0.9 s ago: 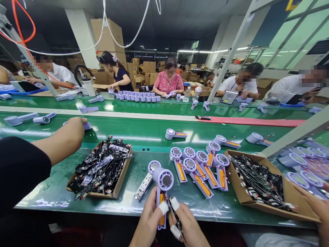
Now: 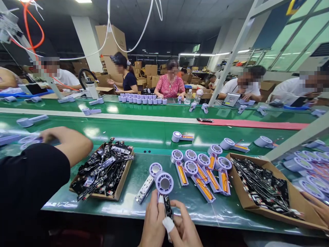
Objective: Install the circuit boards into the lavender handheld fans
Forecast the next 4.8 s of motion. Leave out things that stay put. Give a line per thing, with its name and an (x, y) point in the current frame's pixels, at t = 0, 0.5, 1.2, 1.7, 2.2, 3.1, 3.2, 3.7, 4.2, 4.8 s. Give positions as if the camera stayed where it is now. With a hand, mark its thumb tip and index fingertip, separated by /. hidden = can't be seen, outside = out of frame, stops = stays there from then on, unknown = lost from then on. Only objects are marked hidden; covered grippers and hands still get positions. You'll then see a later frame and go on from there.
lavender handheld fan: (164, 193) (165, 188) (171, 186) (164, 177) (155, 170) (154, 178) (154, 178) (154, 178) (151, 178) (154, 177)
lavender handheld fan with fitted board: (150, 181) (150, 181) (150, 181) (147, 179) (143, 177) (142, 178) stops
narrow black circuit board: (168, 209) (168, 202) (174, 201) (167, 185) (158, 178) (156, 186) stops
left hand: (161, 198)/(158, 189) (164, 197)/(157, 186) (167, 195)/(169, 190) (140, 201)/(141, 185) (143, 201)/(144, 188) (143, 199)/(146, 184) stops
right hand: (167, 216)/(165, 204) (172, 217)/(170, 193) (175, 212)/(177, 189) (174, 198)/(172, 181) (170, 202)/(167, 191) (169, 201)/(165, 186) (170, 201)/(165, 186) (166, 200)/(164, 185) (165, 202)/(164, 186) (167, 199)/(164, 184)

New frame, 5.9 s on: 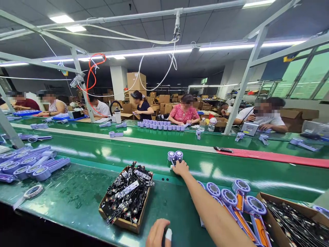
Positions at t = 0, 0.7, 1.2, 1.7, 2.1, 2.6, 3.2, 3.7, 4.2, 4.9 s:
lavender handheld fan: (179, 158) (216, 163) stops
lavender handheld fan with fitted board: (172, 159) (210, 163) stops
narrow black circuit board: (194, 184) (218, 167) stops
lavender handheld fan: (200, 191) (200, 191) (201, 195) (191, 228) (191, 229) (191, 229) (189, 226) stops
narrow black circuit board: hidden hidden (177, 201) (169, 221) (169, 226) (178, 228) (176, 222) (178, 225) (174, 224) (173, 231)
right hand: (174, 163)/(177, 160) (205, 219)/(201, 203) (195, 189)/(196, 178) (207, 220)/(197, 205) (196, 225)/(193, 226) (196, 218)/(196, 225) (199, 223)/(196, 223) (199, 224)/(197, 228) (191, 227)/(183, 225) (191, 236)/(182, 232)

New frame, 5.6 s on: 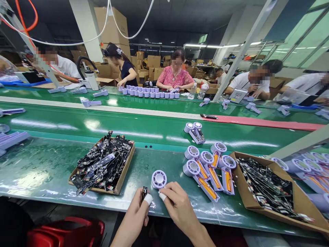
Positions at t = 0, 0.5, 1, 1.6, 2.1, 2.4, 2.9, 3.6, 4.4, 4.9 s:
narrow black circuit board: (143, 196) (151, 200) (153, 202) (154, 200) (155, 200) (154, 199) (151, 196) (150, 193) (150, 198) (152, 199)
left hand: (152, 194)/(152, 194) (153, 197)/(156, 201) (154, 198)/(157, 212) (155, 206)/(160, 207) (154, 204)/(162, 202) (153, 199)/(162, 201) (151, 198)/(157, 195) (150, 198)/(155, 199) (152, 200)/(155, 192) (151, 205)/(158, 192)
right hand: (166, 194)/(158, 195) (164, 198)/(159, 201) (163, 199)/(158, 204) (162, 199)/(156, 205) (162, 198)/(156, 201) (163, 196)/(159, 195) (176, 205)/(162, 203) (161, 195)/(156, 198) (162, 193)/(158, 195) (164, 194)/(160, 199)

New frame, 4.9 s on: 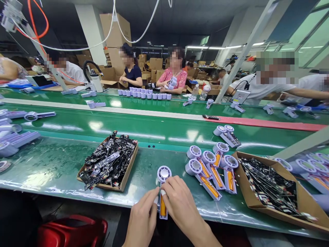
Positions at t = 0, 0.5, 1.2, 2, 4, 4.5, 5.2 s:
lavender handheld fan: (164, 189) (163, 190) (164, 189) (165, 191) (168, 178) (163, 179) (156, 181)
narrow black circuit board: (156, 196) (152, 200) (151, 195) (154, 193) hidden hidden (173, 184)
right hand: (167, 190)/(163, 195) (165, 190)/(161, 193) (166, 192)/(159, 188) (163, 189)/(160, 192) (168, 182)/(164, 178) unknown

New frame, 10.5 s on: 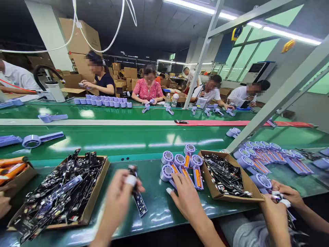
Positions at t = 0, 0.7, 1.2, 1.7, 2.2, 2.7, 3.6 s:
lavender handheld fan: (172, 180) (159, 202) (160, 203) stops
narrow black circuit board: (132, 176) (145, 217) (149, 207) (144, 210) (144, 212) (148, 213) (150, 214)
left hand: (150, 190)/(147, 190) (149, 220)/(149, 211) (157, 203)/(159, 200) (154, 204)/(154, 216) (153, 208)/(154, 218) (149, 215)/(154, 224) (149, 215)/(155, 222)
right hand: (176, 185)/(171, 176) (165, 196)/(160, 193) (165, 213)/(157, 207) (162, 211)/(152, 206) (160, 211)/(152, 212) (161, 208)/(155, 213) (166, 202)/(162, 199)

